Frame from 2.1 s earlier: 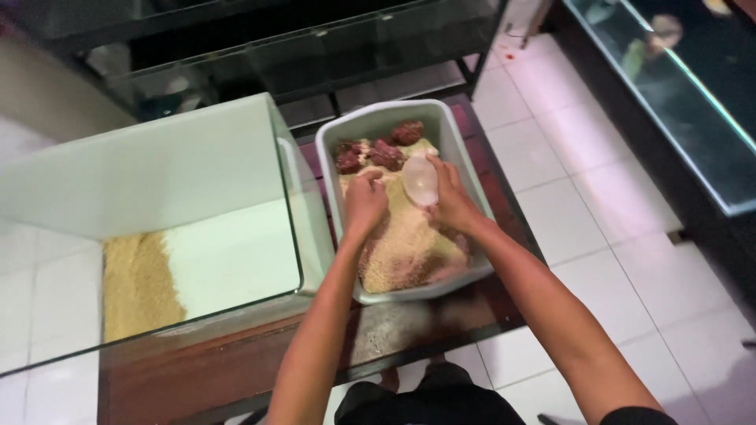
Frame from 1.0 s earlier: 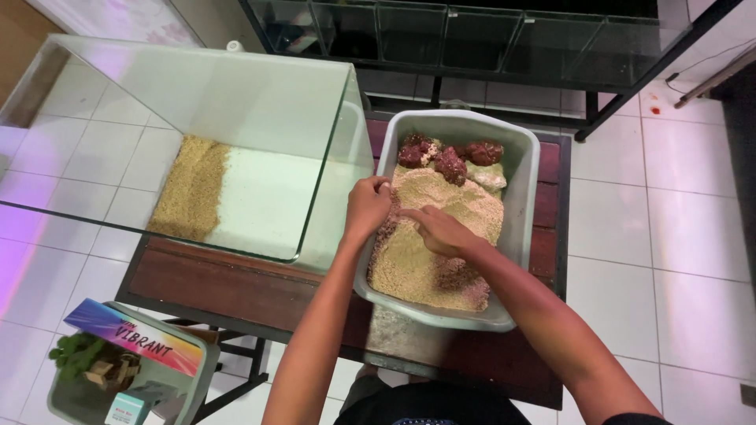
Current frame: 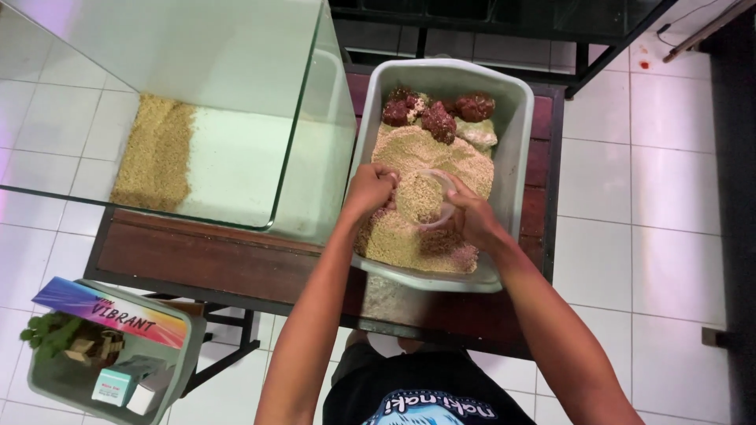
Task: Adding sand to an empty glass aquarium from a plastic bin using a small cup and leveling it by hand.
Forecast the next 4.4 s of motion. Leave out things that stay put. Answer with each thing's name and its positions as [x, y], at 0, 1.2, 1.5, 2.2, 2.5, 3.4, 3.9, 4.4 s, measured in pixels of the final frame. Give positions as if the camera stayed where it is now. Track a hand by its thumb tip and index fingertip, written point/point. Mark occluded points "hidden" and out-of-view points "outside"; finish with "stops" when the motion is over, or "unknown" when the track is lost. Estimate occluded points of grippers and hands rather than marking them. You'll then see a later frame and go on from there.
small clear plastic cup: [426, 198] [399, 147] [322, 106] [85, 71] [88, 61] [145, 115] [170, 116] [182, 115]
left hand: [396, 177]/[401, 181] [367, 110]/[377, 105] [252, 67]/[276, 48] [44, 50]/[72, 43] [66, 53]/[88, 62] [76, 59]/[101, 64] [63, 63]/[84, 69] [86, 73]/[100, 75]
right hand: [443, 191]/[436, 164] [401, 195]/[409, 119] [325, 159]/[346, 67] [83, 140]/[70, 18] [84, 121]/[79, 14] [113, 121]/[177, 102] [143, 129]/[207, 121] [154, 120]/[221, 114]

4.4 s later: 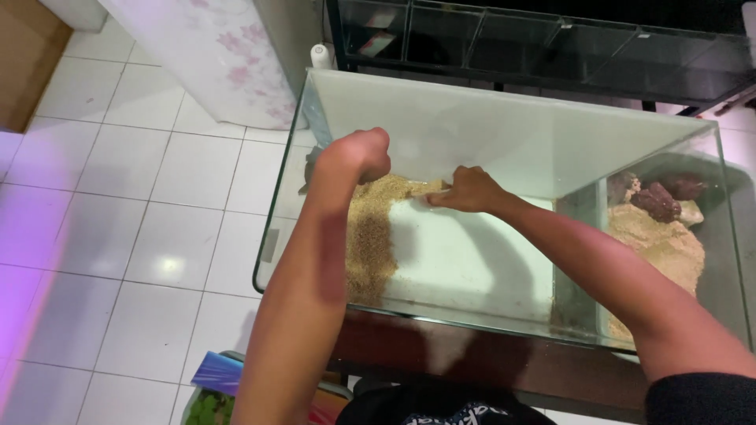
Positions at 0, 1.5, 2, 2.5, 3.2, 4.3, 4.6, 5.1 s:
small clear plastic cup: [430, 194] [476, 204] [438, 174] [398, 141] [396, 144] [397, 154] stops
left hand: [386, 163]/[371, 159] [375, 164]/[377, 168] [426, 212]/[427, 143] [408, 182]/[368, 118] [408, 184]/[370, 121] [407, 188]/[367, 135] stops
right hand: [417, 202]/[457, 190] [477, 223]/[511, 203] [445, 209]/[442, 137] [402, 203]/[384, 205] [464, 238]/[448, 201] [410, 231]/[405, 196] [458, 238]/[453, 200] [386, 226]/[384, 201]

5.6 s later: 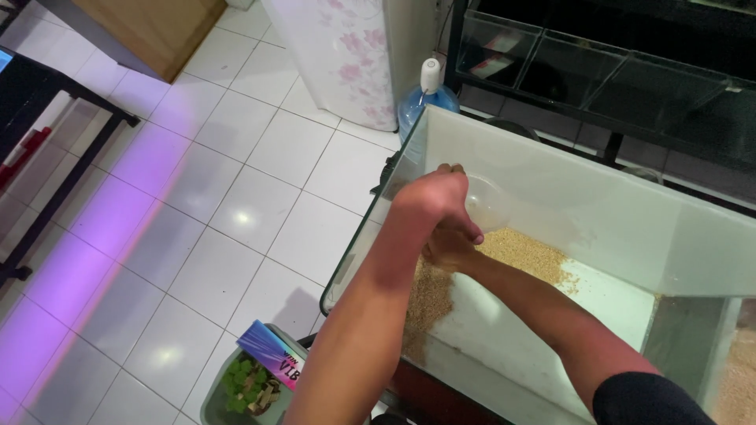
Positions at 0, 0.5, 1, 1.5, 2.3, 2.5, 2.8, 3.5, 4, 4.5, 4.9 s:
small clear plastic cup: [478, 204] [478, 208] [475, 208] [477, 209] [469, 210] [477, 213] [511, 226] [747, 378] outside outside outside
left hand: [479, 245]/[455, 182] [481, 248]/[450, 184] [481, 248]/[451, 183] [482, 250]/[452, 187] [468, 248]/[453, 184] [459, 255]/[463, 180] [497, 278]/[493, 197] outside/[736, 284] outside outside outside
right hand: [426, 255]/[430, 250] [412, 325]/[397, 299] [457, 268]/[463, 241] [525, 305]/[530, 263] [461, 269]/[441, 258] [462, 267]/[465, 260] [532, 261]/[522, 227] outside outside outside outside

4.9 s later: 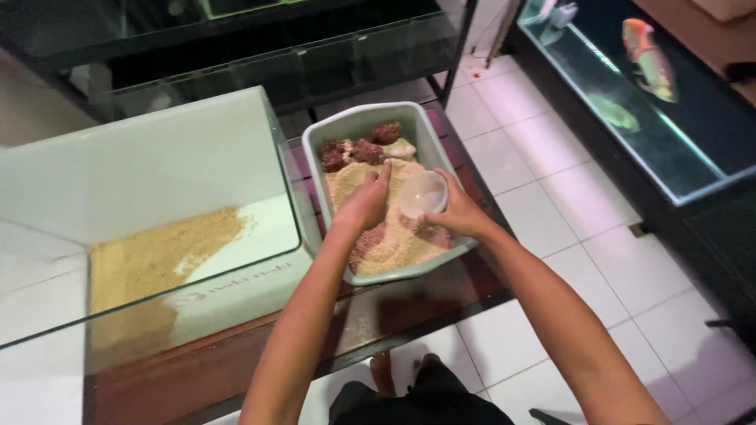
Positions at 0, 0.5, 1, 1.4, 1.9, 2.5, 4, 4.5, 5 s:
small clear plastic cup: [423, 196] [396, 170] [367, 214] [374, 233] [376, 218] [385, 200] [226, 193] [100, 205] [96, 253]
left hand: [384, 209]/[387, 162] [355, 201]/[351, 176] [347, 202]/[337, 187] [350, 202]/[338, 192] [350, 208]/[346, 203] [366, 197]/[368, 203] [167, 200]/[163, 180] [57, 220]/[68, 198] [59, 257]/[74, 255]
right hand: [421, 221]/[434, 166] [397, 190]/[392, 151] [371, 221]/[352, 209] [375, 228]/[361, 225] [382, 206]/[366, 203] [399, 193]/[383, 179] [244, 247]/[231, 144] [101, 258]/[55, 171] [121, 267]/[70, 230]

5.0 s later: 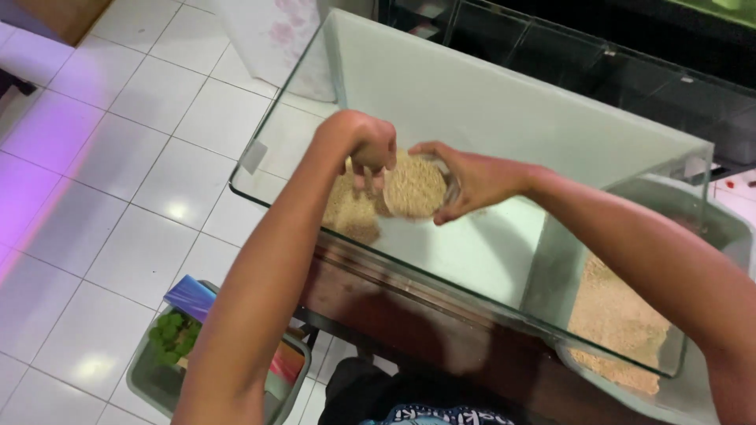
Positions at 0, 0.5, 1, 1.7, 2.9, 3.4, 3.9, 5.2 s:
small clear plastic cup: [419, 185] [384, 229] [398, 239] [442, 243] [438, 224] [411, 213] [442, 213] [415, 134]
left hand: [391, 166]/[390, 165] [373, 160]/[376, 148] [358, 158]/[363, 155] [356, 157]/[362, 161] [384, 161]/[384, 170] [376, 157]/[377, 167] [378, 168]/[379, 165] [380, 115]/[373, 121]
right hand: [437, 219]/[409, 145] [398, 265]/[368, 210] [422, 266]/[384, 225] [471, 274]/[431, 231] [465, 251]/[414, 206] [436, 241]/[398, 189] [471, 243]/[431, 189] [448, 227]/[424, 190]

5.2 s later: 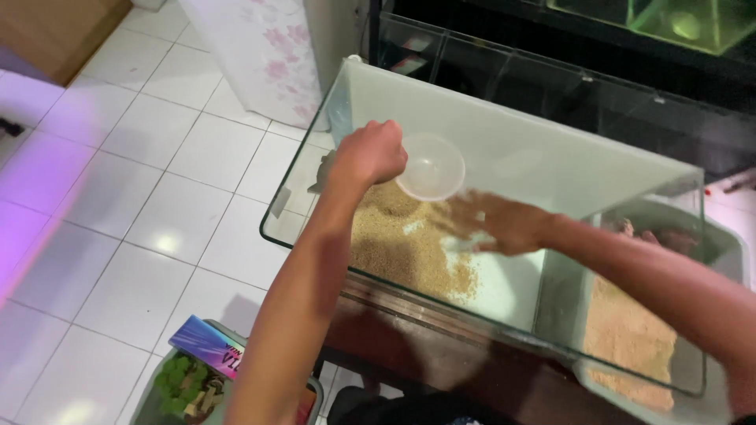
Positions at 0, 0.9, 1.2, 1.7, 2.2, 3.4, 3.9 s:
small clear plastic cup: [430, 166] [396, 177] [397, 175] [398, 175] [402, 178] [430, 169] [584, 212]
left hand: [396, 150]/[389, 156] [364, 157]/[362, 171] [362, 157]/[361, 169] [365, 159]/[363, 169] [372, 158]/[367, 164] [397, 149]/[387, 162] [551, 177]/[536, 207]
right hand: [466, 252]/[440, 218] [349, 273]/[341, 245] [383, 292]/[356, 281] [385, 277]/[362, 243] [419, 248]/[407, 225] [448, 205]/[444, 152] [558, 248]/[636, 179]

